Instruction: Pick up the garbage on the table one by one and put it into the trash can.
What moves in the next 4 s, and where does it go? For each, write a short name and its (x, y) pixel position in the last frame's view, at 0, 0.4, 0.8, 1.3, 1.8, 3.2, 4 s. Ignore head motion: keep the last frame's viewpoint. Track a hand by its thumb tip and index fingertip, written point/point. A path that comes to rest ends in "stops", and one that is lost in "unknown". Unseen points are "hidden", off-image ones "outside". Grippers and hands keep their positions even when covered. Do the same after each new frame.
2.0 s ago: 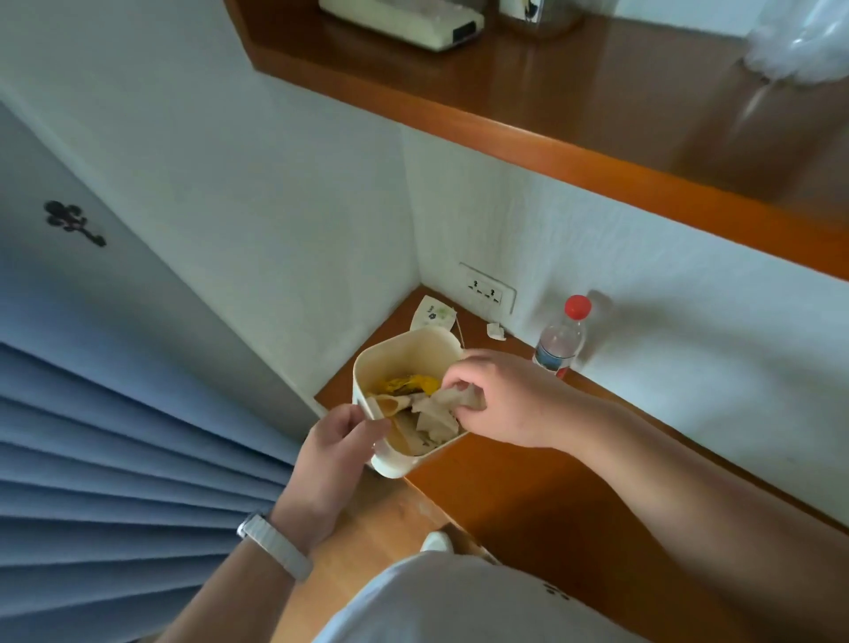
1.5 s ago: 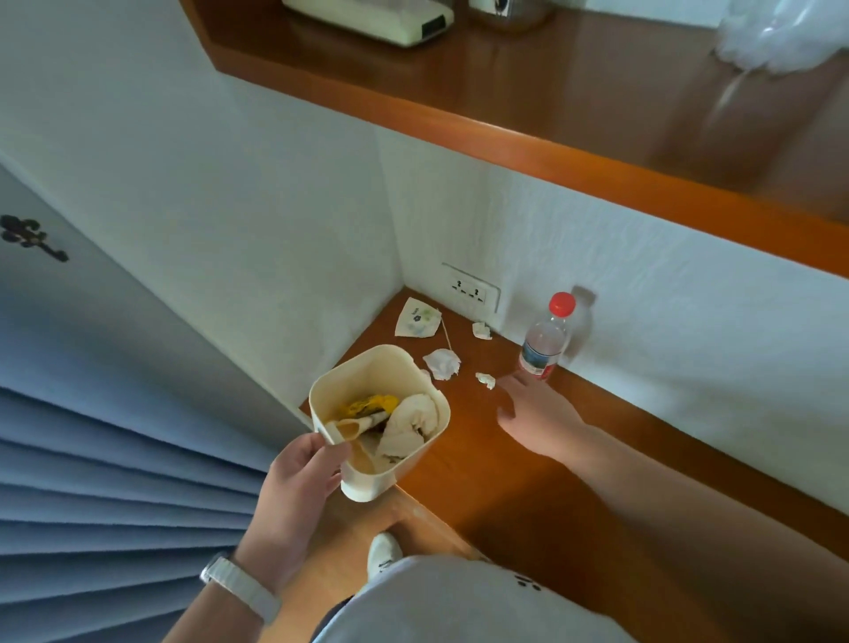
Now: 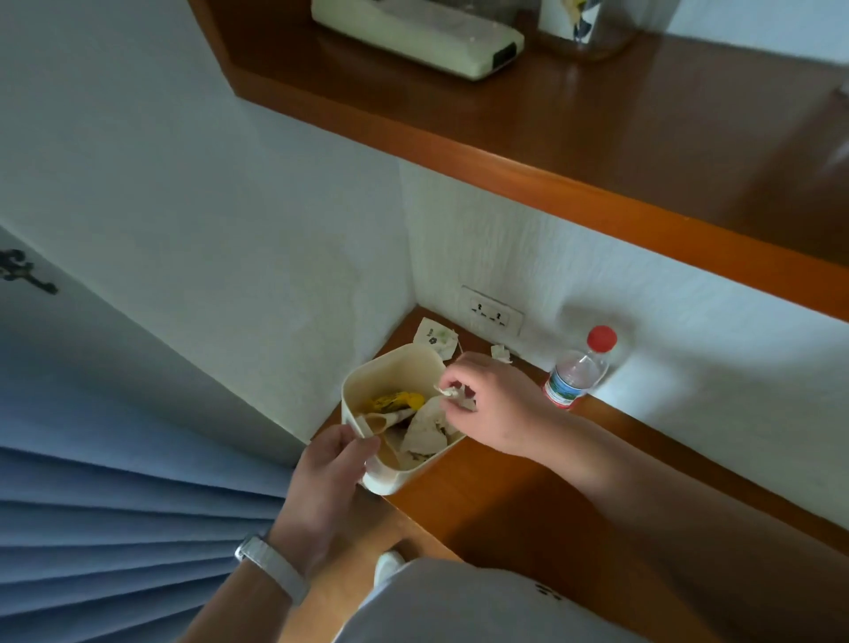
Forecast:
small cream trash can: (399, 416) (395, 403) (387, 399) (376, 401) (390, 418) (373, 441) (395, 410)
large stained crumpled tissue: (428, 428) (421, 409) (409, 407) (397, 410) (411, 429) (394, 447) (416, 425)
small white paper wad: (501, 353) (501, 353) (501, 353) (485, 369) (461, 348) (372, 411) hidden
crumpled white tissue piece: (462, 389) (462, 389) (462, 389) (462, 389) (462, 389) (453, 390) (389, 382)
left hand: (374, 436)/(381, 446) (371, 417)/(374, 432) (361, 421)/(362, 439) (347, 425)/(344, 450) (359, 441)/(353, 463) (347, 463)/(346, 476) (373, 426)/(376, 438)
right hand: (442, 400)/(442, 388) (454, 383)/(458, 372) (498, 376)/(494, 352) (495, 370)/(488, 367) (459, 356)/(455, 338) (464, 397)/(455, 385) (403, 378)/(402, 382)

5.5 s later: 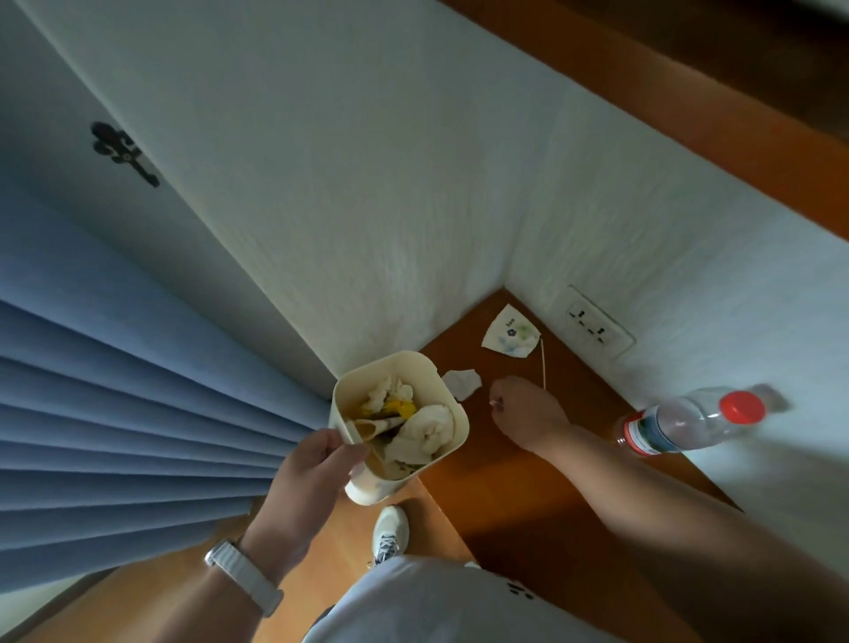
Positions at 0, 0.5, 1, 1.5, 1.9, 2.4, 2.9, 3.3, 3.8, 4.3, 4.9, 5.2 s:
small cream trash can: (398, 424) (409, 423) (394, 420) (380, 422) (381, 418) (407, 435) (433, 435) (429, 407) (418, 402) (407, 412) (411, 422) (424, 433)
large stained crumpled tissue: (421, 435) (431, 433) (415, 432) (399, 434) (401, 431) (428, 450) (453, 452) (447, 425) (437, 421) (427, 428) (428, 440) (441, 458)
small white paper wad: (402, 391) (415, 384) (399, 388) (383, 392) (386, 388) (415, 399) (442, 401) (434, 376) (424, 369) (414, 379) (418, 387) hidden
white tissue scrap: (495, 402) (431, 361) (375, 398) (359, 405) (361, 401) (387, 409) hidden hidden hidden hidden hidden hidden
white tissue scrap: (462, 383) (462, 383) (462, 383) (452, 385) (463, 390) (421, 366) (411, 406) (400, 387) (389, 382) (381, 388) (387, 389) (403, 400)
flattened printed paper cup: (511, 333) (511, 333) (511, 333) (511, 333) (511, 333) (511, 333) (511, 333) (509, 330) (503, 340) (517, 319) (461, 387) (467, 386)
left hand: (365, 445)/(365, 451) (378, 435)/(380, 438) (362, 435)/(365, 439) (349, 440)/(345, 450) (349, 436)/(351, 444) (373, 451)/(374, 449) (398, 447)/(394, 455) (393, 425)/(381, 435) (372, 423)/(368, 429) (368, 431)/(365, 439) (367, 442)/(365, 453) (392, 457)/(385, 459)
right hand: (497, 400)/(492, 404) (430, 359)/(425, 357) (435, 344)/(435, 337) (454, 394)/(453, 373) (472, 392)/(470, 399) (429, 370)/(424, 368) (444, 366)/(442, 360) (513, 344)/(531, 322) (501, 356)/(525, 332) (515, 335)/(518, 333) (460, 405)/(479, 405) (464, 396)/(490, 394)

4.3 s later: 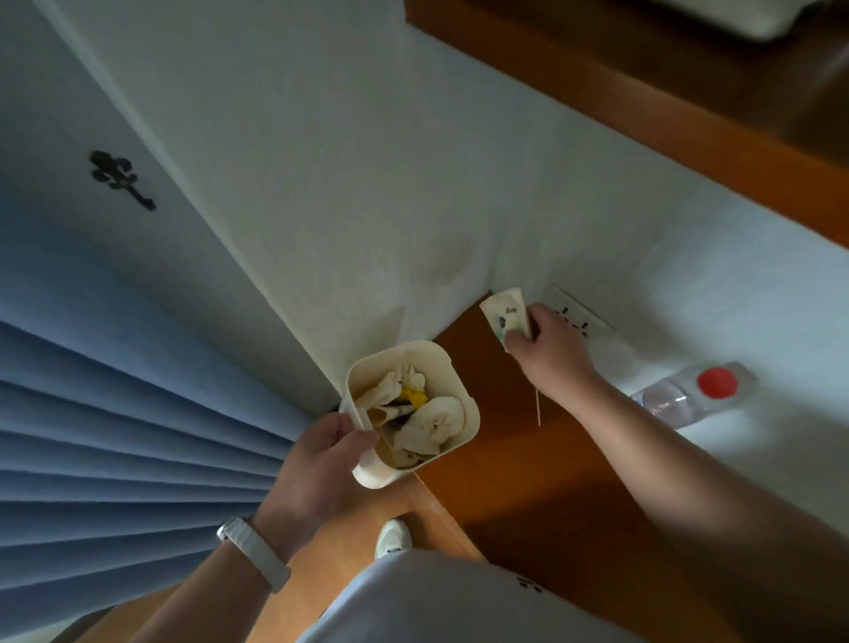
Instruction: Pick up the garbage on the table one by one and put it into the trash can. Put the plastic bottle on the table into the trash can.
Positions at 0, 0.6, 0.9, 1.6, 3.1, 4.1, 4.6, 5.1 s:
small cream trash can: (410, 411) (414, 421) (429, 427) (434, 405) (430, 416) (482, 418) (533, 433) (521, 444)
red-capped plastic bottle: (679, 399) (679, 399) (679, 399) (679, 399) (679, 399) (679, 399) (681, 421) (710, 406)
large stained crumpled tissue: (430, 424) (431, 436) (446, 450) (454, 422) (452, 433) (503, 435) (554, 452) (541, 463)
white tissue scrap: (382, 391) (386, 395) (404, 403) (407, 383) (401, 393) (456, 390) (510, 403) (501, 415)
flattened printed paper cup: (507, 317) (460, 385) (465, 383) (462, 367) (461, 374) (520, 378) (576, 397) (565, 410)
thin wooden stick: (539, 403) (539, 403) (539, 403) (552, 383) (582, 438) (658, 467) (764, 491) (740, 518)
left hand: (375, 430)/(370, 441) (373, 443)/(371, 455) (401, 451)/(392, 456) (399, 427)/(394, 439) (397, 428)/(392, 452) (448, 429)/(446, 448) (503, 437)/(498, 446) (493, 450)/(484, 457)
right hand: (506, 331)/(508, 330) (461, 399)/(478, 397) (463, 391)/(487, 387) (538, 363)/(545, 372) (513, 416)/(521, 422) (657, 402)/(681, 378) (698, 408)/(714, 380) (779, 416)/(812, 398)

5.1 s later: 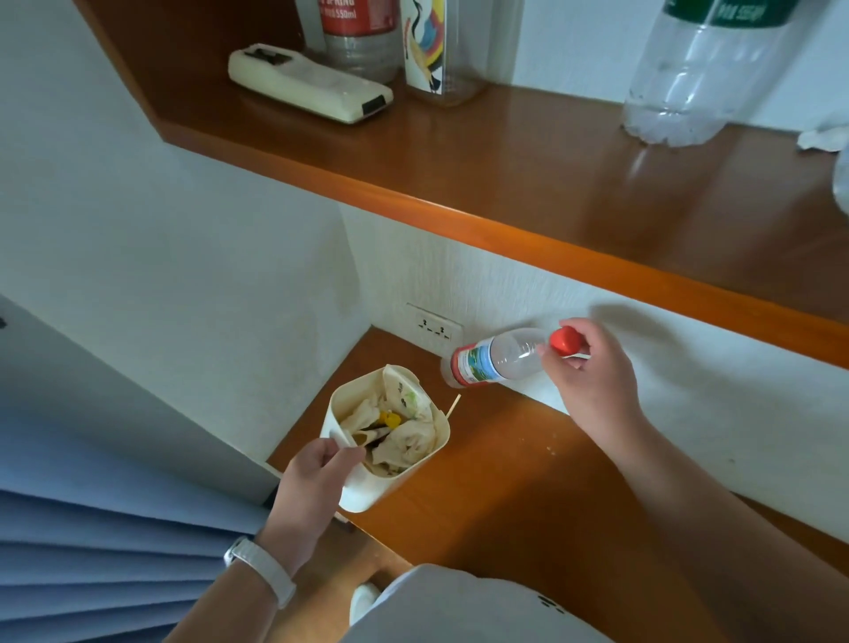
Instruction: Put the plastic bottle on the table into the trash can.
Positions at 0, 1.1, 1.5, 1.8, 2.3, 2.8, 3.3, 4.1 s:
small cream trash can: (383, 435) (377, 441) (404, 454) (398, 445) (397, 437) (453, 448) (547, 451) (554, 416)
red-capped plastic bottle: (507, 357) (441, 411) (414, 428) (415, 416) (414, 398) (472, 412) (566, 421) (566, 390)
left hand: (359, 446)/(356, 456) (358, 456)/(359, 459) (375, 463)/(378, 466) (365, 453)/(374, 459) (365, 442)/(380, 449) (428, 458)/(434, 464) (534, 477)/(532, 481) (556, 444)/(512, 396)
right hand: (539, 347)/(557, 328) (479, 367)/(471, 337) (423, 377)/(423, 350) (429, 359)/(431, 337) (453, 421)/(458, 393) (495, 447)/(501, 434) (590, 456)/(593, 443) (597, 426)/(599, 413)

